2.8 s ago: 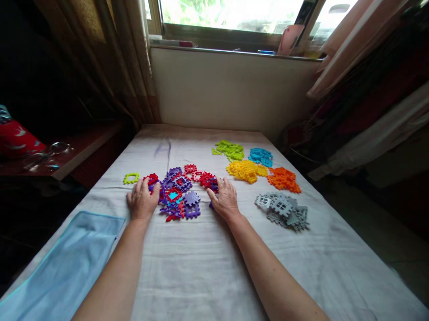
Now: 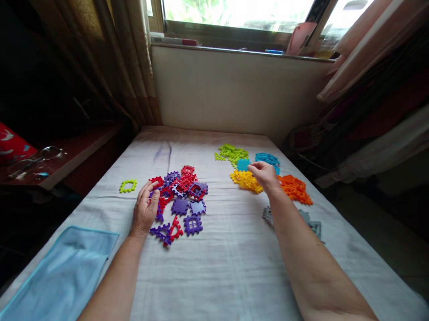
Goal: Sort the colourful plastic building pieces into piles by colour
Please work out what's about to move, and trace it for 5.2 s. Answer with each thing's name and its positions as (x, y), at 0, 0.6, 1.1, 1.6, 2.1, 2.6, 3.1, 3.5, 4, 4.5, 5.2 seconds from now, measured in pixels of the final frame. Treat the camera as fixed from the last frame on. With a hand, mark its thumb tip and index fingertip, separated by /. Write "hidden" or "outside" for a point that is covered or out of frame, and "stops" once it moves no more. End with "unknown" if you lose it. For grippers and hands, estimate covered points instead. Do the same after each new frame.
light blue solid square piece: (243, 165) (262, 164) stops
purple solid square piece: (198, 208) (198, 208) (199, 208) (211, 207) (233, 199) stops
purple square frame piece: (197, 190) (197, 190) (197, 190) (197, 190) (197, 190) (197, 197) (195, 200) (194, 200) (227, 192) (227, 197) (227, 197)
left hand: (156, 191)/(157, 184) (158, 192)/(159, 185) (133, 189)/(141, 185) (142, 187)/(148, 185) (146, 187)/(150, 185) stops
right hand: (248, 166)/(247, 167) (245, 176)/(240, 176) (196, 213)/(202, 201) (212, 212)/(212, 203) (237, 205)/(233, 200) (203, 205)/(202, 200) (199, 206)/(199, 204) (198, 209)/(195, 203) (230, 196)/(231, 190) (220, 206)/(217, 199) (205, 227)/(203, 215)

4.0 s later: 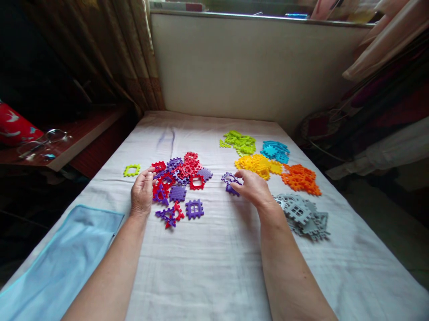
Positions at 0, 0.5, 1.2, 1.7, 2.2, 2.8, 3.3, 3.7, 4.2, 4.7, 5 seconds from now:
purple four-pane window piece: (194, 209) (194, 209) (200, 205) (233, 191) stops
purple triangle piece: (166, 215) (166, 215) (166, 215) (166, 215) (166, 215) (167, 215) (188, 196) (226, 182) (221, 187) stops
right hand: (233, 183)/(234, 177) (223, 193)/(220, 186) (206, 212)/(204, 200) (235, 199)/(237, 194) (233, 195)/(234, 190) (169, 230)/(174, 213) (190, 211)/(192, 191) (223, 192)/(229, 181) (209, 189)/(210, 181) (181, 202)/(178, 198) (181, 200)/(178, 195)

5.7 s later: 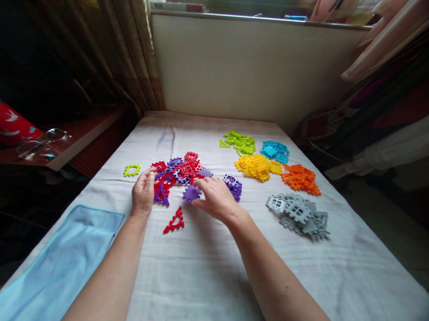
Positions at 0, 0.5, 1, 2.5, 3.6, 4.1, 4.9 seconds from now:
purple solid square piece: (192, 193) (249, 186) (246, 193) (246, 193) (246, 193) (246, 193) hidden
purple solid square piece: (205, 173) (205, 173) (205, 173) (245, 180) (246, 188) stops
purple triangle piece: (162, 195) (162, 195) (162, 195) (162, 195) (162, 195) (162, 195) (200, 181)
right hand: (194, 200)/(194, 187) (249, 192)/(249, 183) (238, 179)/(237, 176) (249, 185)/(246, 178) (248, 187)/(241, 180) (184, 204)/(183, 199) (209, 187)/(207, 186)

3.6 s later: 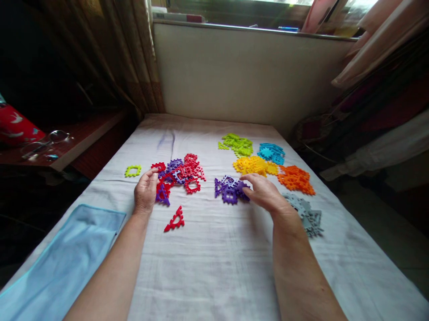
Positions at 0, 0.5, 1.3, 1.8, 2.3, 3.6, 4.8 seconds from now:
purple triangle piece: (163, 195) (163, 195) (200, 181) (229, 182) (225, 181) (228, 180) hidden
red square frame piece: (192, 186) (192, 186) (192, 186) (192, 186) (192, 186) (195, 187) (187, 201)
left hand: (156, 173)/(157, 170) (153, 173)/(156, 171) (152, 173)/(155, 172) (154, 174)/(158, 172) (181, 188)/(181, 180) (197, 200)/(201, 192) (187, 191)/(185, 192)
right hand: (246, 187)/(239, 180) (185, 203)/(184, 198) (208, 187)/(207, 186) (236, 182)/(235, 182) (226, 180)/(226, 182) (235, 177)/(230, 175) (216, 185)/(213, 186)

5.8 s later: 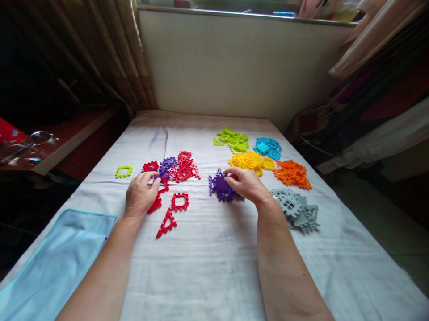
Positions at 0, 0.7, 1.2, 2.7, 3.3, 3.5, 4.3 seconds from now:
purple solid square piece: (160, 176) (162, 178) (160, 185) (191, 185) (229, 172) (227, 177) (228, 178)
left hand: (158, 179)/(158, 175) (160, 181)/(160, 184) (161, 185)/(157, 177) (187, 183)/(184, 178) (146, 173)/(144, 167) (142, 177)/(138, 170) (148, 179)/(142, 173)
right hand: (227, 179)/(222, 176) (230, 179)/(227, 176) (226, 180)/(223, 178) (197, 187)/(193, 188) (236, 173)/(234, 170) (234, 177)/(232, 176) (233, 177)/(229, 179)

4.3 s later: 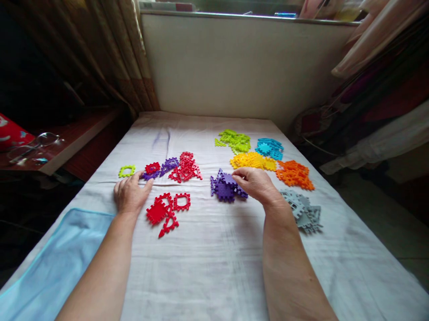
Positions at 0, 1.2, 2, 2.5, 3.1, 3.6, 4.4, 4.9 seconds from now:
purple solid square piece: (149, 176) (213, 182) stops
purple triangle piece: (166, 169) (166, 169) (165, 168) (167, 167) (215, 169) (216, 177) stops
purple openwork square piece: (172, 162) (172, 162) (172, 162) (172, 162) (172, 162) (172, 162) (171, 164) (208, 164)
left hand: (151, 180)/(145, 174) (211, 189)/(206, 180) (167, 172)/(161, 168) (162, 172)/(160, 169) (209, 175)/(208, 174) (194, 168)/(193, 169) (171, 165)/(166, 163) (205, 164)/(205, 162)
right hand: (235, 177)/(231, 179) (247, 164)/(243, 167) (250, 163)/(246, 165) (249, 163)/(245, 164) (248, 163)/(244, 166) stops

